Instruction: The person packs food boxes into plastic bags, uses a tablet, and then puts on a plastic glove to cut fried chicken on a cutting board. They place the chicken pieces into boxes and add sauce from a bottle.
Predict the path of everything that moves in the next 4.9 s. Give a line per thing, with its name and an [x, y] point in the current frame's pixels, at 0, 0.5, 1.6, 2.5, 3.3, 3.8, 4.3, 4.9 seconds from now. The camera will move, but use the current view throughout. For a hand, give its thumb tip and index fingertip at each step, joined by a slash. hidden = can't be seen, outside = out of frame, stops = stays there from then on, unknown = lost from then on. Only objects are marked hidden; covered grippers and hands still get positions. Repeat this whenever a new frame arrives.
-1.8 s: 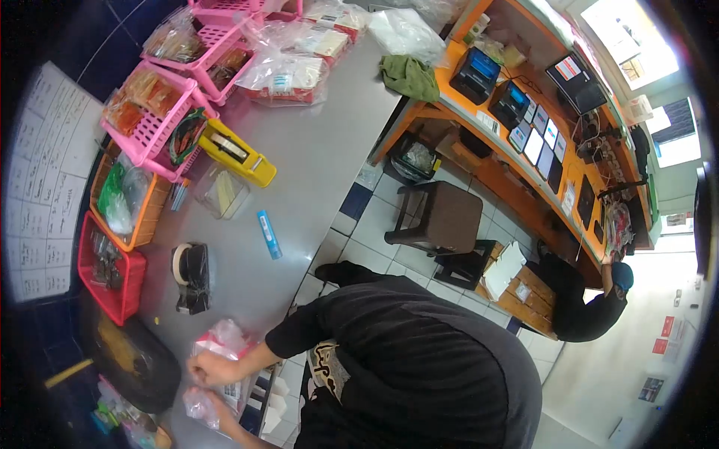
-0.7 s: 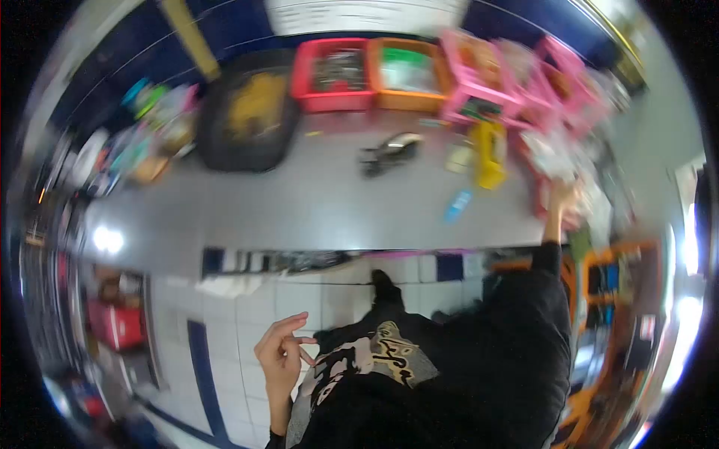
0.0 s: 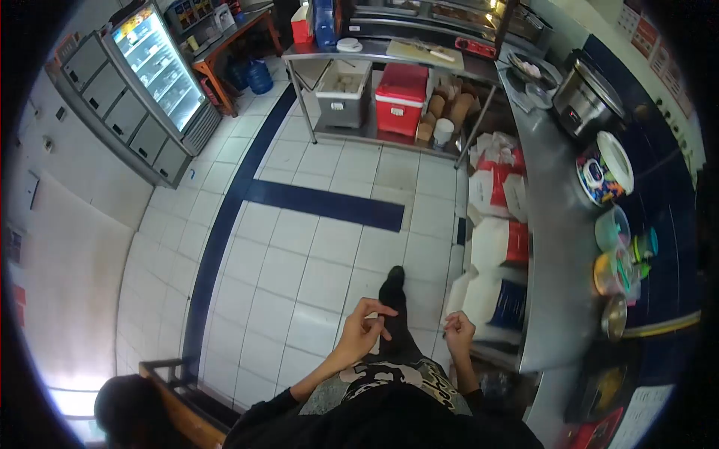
left hand: [382, 319]/[385, 307] [367, 88]/[363, 89] [405, 9]/[412, 15] [441, 6]/[453, 14] [437, 3]/[452, 12] outside outside outside
right hand: [449, 321]/[448, 318] [423, 67]/[424, 66] [409, 18]/[410, 15] [452, 15]/[453, 11] [463, 14]/[465, 14] [450, 18]/[450, 15] [455, 18]/[456, 16] [467, 0]/outside

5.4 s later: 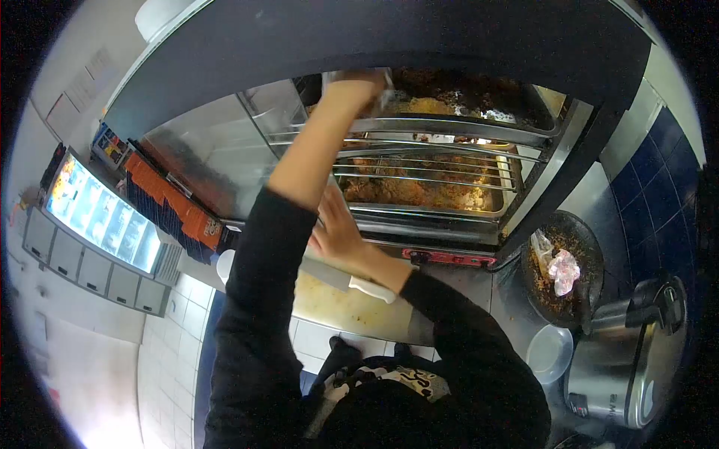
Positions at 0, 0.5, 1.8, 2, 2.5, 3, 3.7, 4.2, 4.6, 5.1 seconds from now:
white-handled kitchen knife: [342, 278] [334, 275] [340, 302] [328, 295] [375, 303] [334, 282] [339, 289] [340, 297] [332, 292] [330, 298]
fried chicken fillet: hidden hidden [219, 287] [225, 282] [241, 282] [242, 277] [316, 287] stops
sliding glass door of food warmer: [264, 152] [267, 208] stops
left hand: [372, 57]/[367, 42] [376, 61]/[371, 50] [210, 291]/[210, 289] [206, 286]/[213, 282] [225, 279]/[232, 274] [232, 283]/[231, 284] [293, 291]/[291, 283] [308, 259]/[305, 253] [303, 255]/[294, 245] [302, 264]/[291, 255]
right hand: [303, 230]/[300, 203] [362, 288]/[364, 274] [368, 328]/[359, 310] [353, 322]/[346, 306] [402, 332]/[392, 314] [359, 313]/[352, 298] [353, 314]/[361, 306] [352, 311]/[362, 302] [345, 305]/[354, 296] [345, 310]/[353, 298]

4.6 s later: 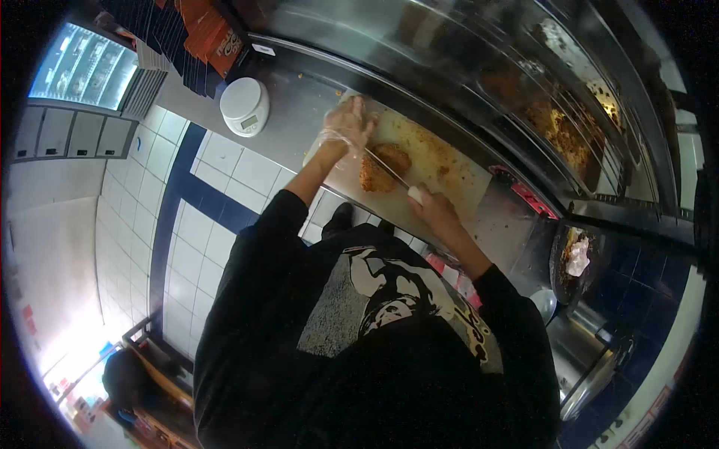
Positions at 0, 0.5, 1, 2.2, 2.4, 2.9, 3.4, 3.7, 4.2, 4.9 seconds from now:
white-handled kitchen knife: [391, 172] [393, 183] [390, 186] [390, 183] [379, 193] [378, 193] [368, 183] [392, 186] [402, 164] [416, 159]
left hand: [373, 114]/[360, 96] [373, 129]/[357, 109] [371, 134]/[356, 110] [362, 126]/[353, 108] [361, 141]/[354, 130] [360, 153]/[349, 132] [349, 141]/[338, 119] [383, 132]/[383, 115] [392, 121]/[392, 112] [396, 125]/[395, 114]
right hand: [410, 197]/[420, 188] [416, 208]/[425, 193] [410, 206]/[420, 198] [412, 210]/[421, 202] [401, 216]/[410, 208] [400, 215]/[410, 209] [385, 208]/[396, 202] [407, 216]/[415, 210] [414, 192]/[428, 185] [429, 190]/[444, 181]

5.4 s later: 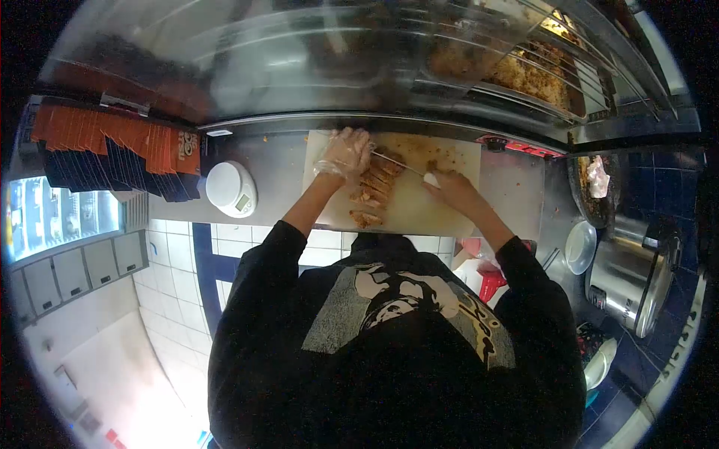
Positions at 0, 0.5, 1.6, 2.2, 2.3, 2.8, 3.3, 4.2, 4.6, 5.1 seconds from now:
white-handled kitchen knife: [401, 165] [393, 161] [424, 205] [403, 207] [389, 209] [376, 200] [373, 208] [373, 205] [373, 197] [376, 199]
left hand: [365, 143]/[363, 132] [371, 149]/[368, 140] [378, 213]/[388, 163] [380, 150]/[390, 144] [378, 150]/[390, 141] [377, 146]/[392, 131] [430, 164]/[441, 155] [425, 138]/[435, 144] [381, 163]/[386, 152] [381, 164]/[380, 164]
right hand: [424, 182]/[431, 172] [425, 185]/[432, 178] [410, 262]/[417, 267] [377, 260]/[387, 270] [366, 263]/[375, 273] [355, 252]/[363, 263] [353, 249]/[364, 257] [351, 247]/[360, 258] [346, 245]/[354, 257] [345, 244]/[351, 256]

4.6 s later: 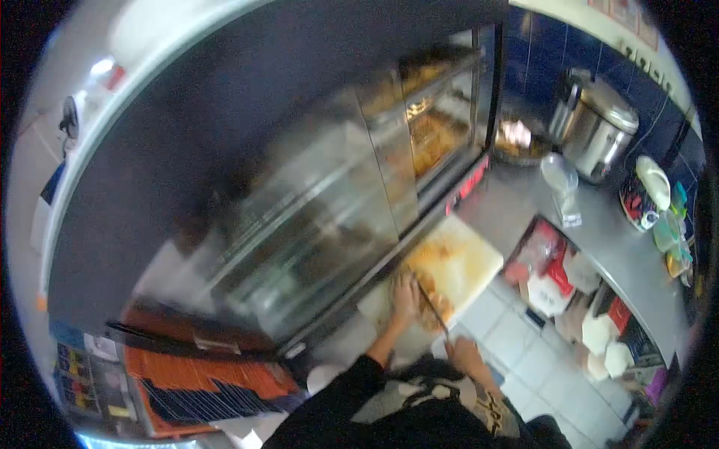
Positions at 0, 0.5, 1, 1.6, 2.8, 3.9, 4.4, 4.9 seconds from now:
white-handled kitchen knife: [430, 305] [432, 305] [430, 306] [478, 279] hidden [432, 245] stops
fried chicken fillet: [427, 300] [429, 297] [427, 298] [427, 301] hidden [391, 322] [414, 302] [419, 299]
brown paper takeaway box: hidden hidden hidden hidden [434, 287] [515, 312] [543, 281] [509, 252]
left hand: [414, 277]/[411, 269] [414, 279]/[414, 280] [417, 283]/[415, 280] [419, 272]/[420, 263] [459, 314]/[455, 311] [482, 338]/[479, 327] [444, 329]/[421, 282] [431, 313]/[419, 279]
right hand: [444, 341]/[456, 345] [442, 343]/[454, 347] [444, 343]/[455, 345] [518, 307]/[525, 297] [442, 296]/[441, 295] [523, 323]/[521, 317] [565, 285]/[564, 285] [534, 266]/[532, 264]

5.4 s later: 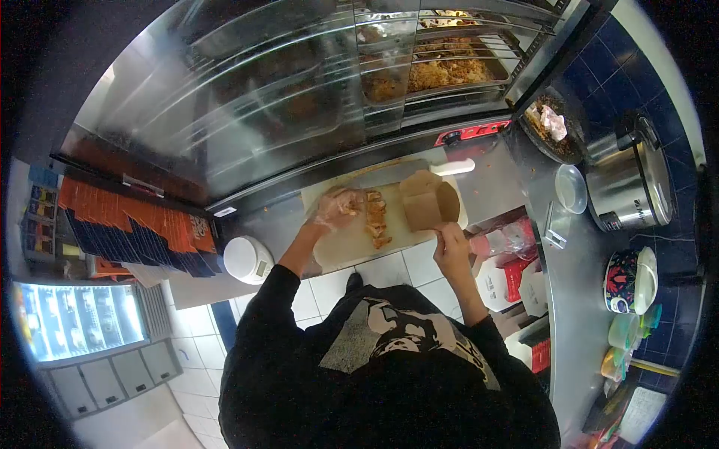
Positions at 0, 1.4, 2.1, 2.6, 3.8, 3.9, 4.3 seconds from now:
fried chicken fillet: [370, 216] [381, 217] [437, 207] hidden [376, 223] hidden hidden
sliding glass door of food warmer: [219, 101] [219, 101] [219, 101] [217, 102] outside stops
left hand: [357, 211]/[358, 194] [394, 228]/[389, 200] [441, 194]/[432, 185] [274, 170]/[251, 160] [221, 126]/[183, 133] [245, 122]/[207, 117] [149, 130]/[122, 112]
right hand: [440, 232]/[438, 227] [442, 230]/[441, 225] [483, 231]/[500, 217] [258, 97]/[238, 70] unknown

